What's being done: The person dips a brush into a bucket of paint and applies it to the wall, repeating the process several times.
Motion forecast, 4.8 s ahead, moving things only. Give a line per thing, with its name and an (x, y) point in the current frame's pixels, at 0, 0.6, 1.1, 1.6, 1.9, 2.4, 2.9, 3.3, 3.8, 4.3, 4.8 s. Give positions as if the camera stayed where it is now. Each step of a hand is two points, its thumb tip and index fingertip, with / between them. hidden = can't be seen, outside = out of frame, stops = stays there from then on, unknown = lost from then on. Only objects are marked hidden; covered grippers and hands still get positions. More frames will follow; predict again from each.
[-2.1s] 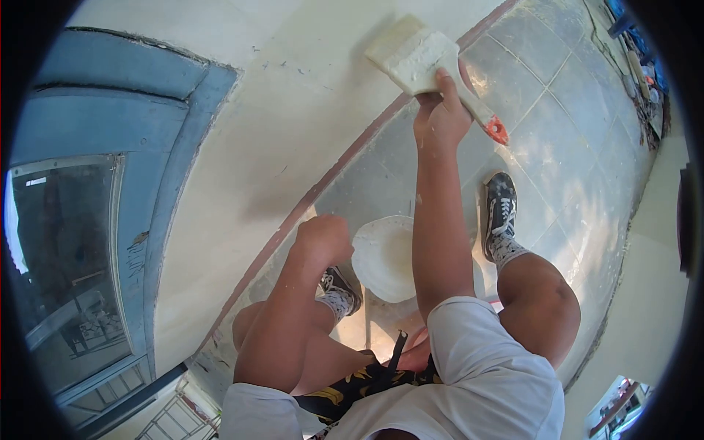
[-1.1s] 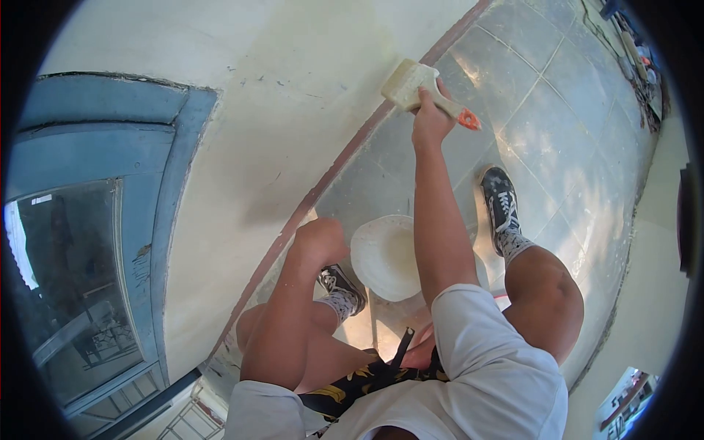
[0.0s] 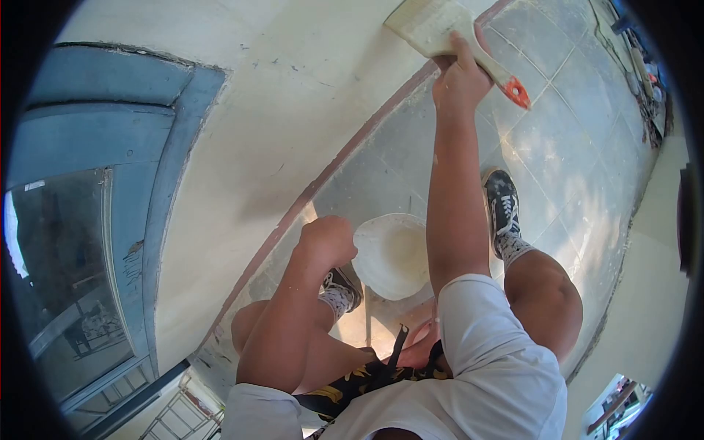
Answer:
wide paint brush with orange-tipped handle: (451, 37) (433, 84) (468, 66) (467, 50) (438, 70) (440, 67) (446, 75) (454, 83) (458, 82) (460, 80) (451, 69)
right hand: (455, 36)/(470, 25) (432, 84)/(447, 73) (473, 65)/(488, 60) (469, 50)/(484, 42) (434, 63)/(450, 56) (438, 65)/(451, 58) (444, 72)/(455, 65) (455, 78)/(468, 73) (459, 78)/(471, 74) (461, 77)/(473, 73) (450, 65)/(462, 59)

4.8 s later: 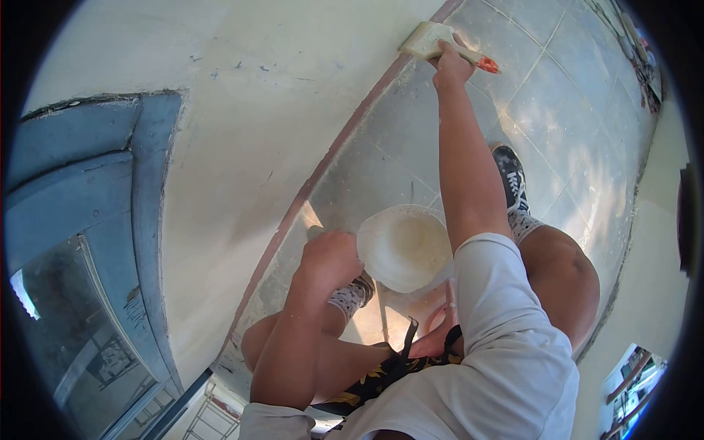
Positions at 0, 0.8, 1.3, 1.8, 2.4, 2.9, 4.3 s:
wide paint brush with orange-tipped handle: (441, 44) (451, 53) (437, 32) (445, 163) (410, 253) (407, 260) (414, 262)
right hand: (440, 40)/(452, 32) (452, 48)/(464, 43) (435, 24)/(445, 16) (449, 165)/(451, 124) (409, 260)/(410, 242) (405, 268)/(405, 252) (412, 266)/(413, 248)

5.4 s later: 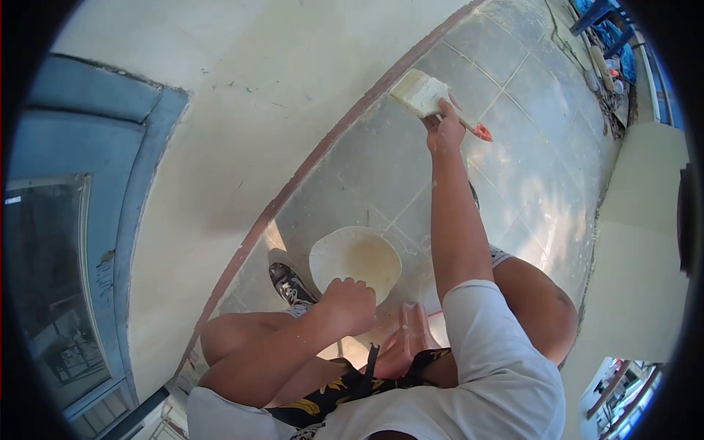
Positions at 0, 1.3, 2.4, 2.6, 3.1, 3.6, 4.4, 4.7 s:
wide paint brush with orange-tipped handle: (433, 100) (409, 20) (387, 24) (404, 64) (408, 4) (384, 19) (421, 72) (423, 69)
left hand: (368, 316)/(358, 303) (342, 281)/(335, 272) (343, 272)/(336, 265) (344, 270)/(337, 264) (343, 271)/(333, 264) (340, 270)/(332, 265) stops
right hand: (441, 100)/(445, 94) (430, 19)/(435, 12) (401, 26)/(409, 20) (410, 62)/(417, 56) (433, 7)/(433, 3) (395, 19)/(406, 15) (423, 69)/(434, 65) (423, 65)/(434, 63)

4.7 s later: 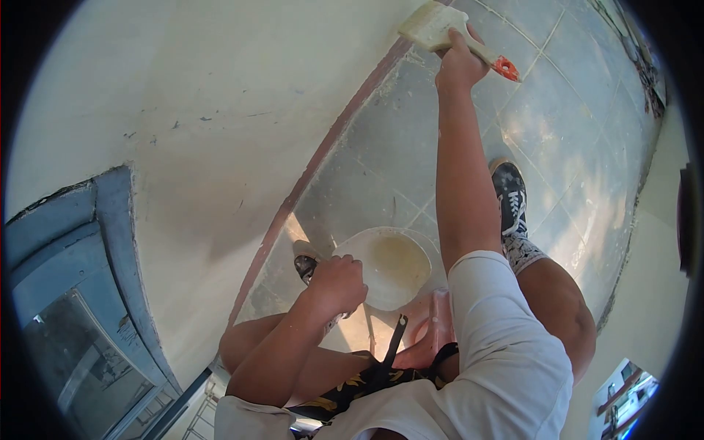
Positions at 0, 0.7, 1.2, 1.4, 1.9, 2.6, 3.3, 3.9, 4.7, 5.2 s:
wide paint brush with orange-tipped handle: (449, 32) (433, 32) (427, 41) (444, 45) (448, 39) (438, 19) (436, 27) (447, 24) (435, 65) (381, 283)
left hand: (359, 285)/(351, 275) (358, 286)/(351, 277) (359, 287)/(353, 278) (357, 285)/(351, 277) (355, 286)/(350, 277) (359, 287)/(351, 278) (356, 289)/(349, 280) (355, 287)/(349, 279) (336, 304)/(328, 291) (370, 315)/(365, 318)
right hand: (449, 28)/(461, 24) (434, 28)/(448, 23) (428, 37)/(438, 33) (445, 41)/(459, 36) (449, 37)/(461, 32) (438, 11)/(448, 6) (434, 22)/(442, 18) (451, 22)/(461, 18) (450, 62)/(460, 41) (377, 287)/(377, 266)

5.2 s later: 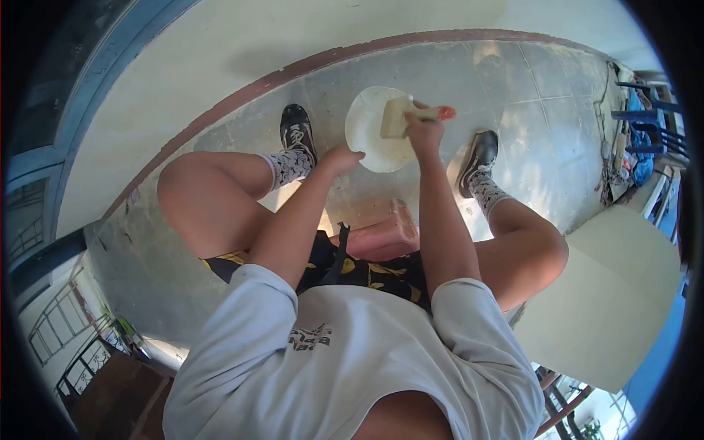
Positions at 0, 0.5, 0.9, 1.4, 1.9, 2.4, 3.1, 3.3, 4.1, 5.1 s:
wide paint brush with orange-tipped handle: (409, 115) (392, 132) (389, 137) (389, 139) (391, 136) (400, 133) (414, 127) (428, 123) (423, 129) (423, 131)
pink plastic stool: (380, 232) (380, 232) (380, 232) (380, 232) (380, 232) (380, 232) (393, 242) (415, 231) (427, 215) (427, 215)
left hand: (367, 154)/(352, 164) (361, 165)/(361, 169) (363, 167)/(362, 172) (364, 169)/(361, 176) (365, 167)/(363, 174) (369, 160)/(369, 165) (409, 223)/(401, 226) (442, 213)/(427, 218) (428, 155)/(410, 141) (416, 39)/(392, 32)
right hand: (408, 114)/(414, 102) (391, 135)/(397, 124) (387, 139)/(392, 127) (387, 140)/(391, 128) (390, 139)/(394, 127) (399, 140)/(405, 125) (412, 130)/(414, 121) (424, 127)/(425, 115) (418, 135)/(420, 121) (421, 134)/(422, 123)

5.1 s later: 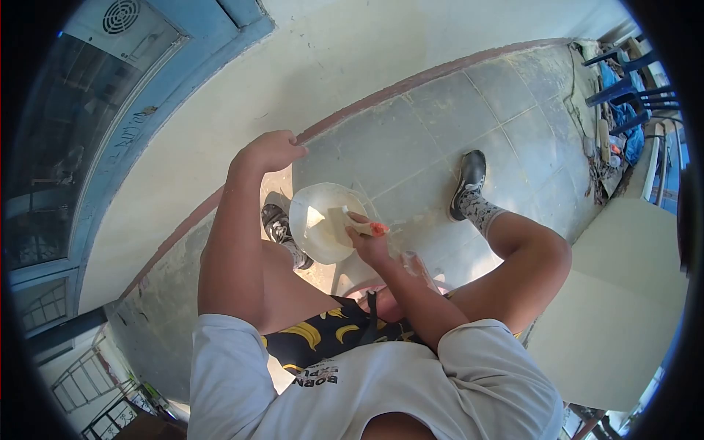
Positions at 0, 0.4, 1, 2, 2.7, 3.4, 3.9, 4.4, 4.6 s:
wide paint brush with orange-tipped handle: (350, 224) (367, 185) (363, 39) (364, 31) (367, 107) (351, 83) (354, 78) (374, 71) (363, 108)
left hand: (303, 152)/(289, 145) (287, 154)/(274, 147) (276, 155)/(272, 156) (277, 161)/(272, 152) stops
right hand: (347, 229)/(350, 215) (375, 184)/(382, 170) (362, 32)/(382, 25) (361, 29)/(381, 21) (369, 102)/(383, 94) (350, 78)/(368, 70) (351, 74)/(367, 64) (374, 68)/(395, 57) (362, 103)/(378, 93)

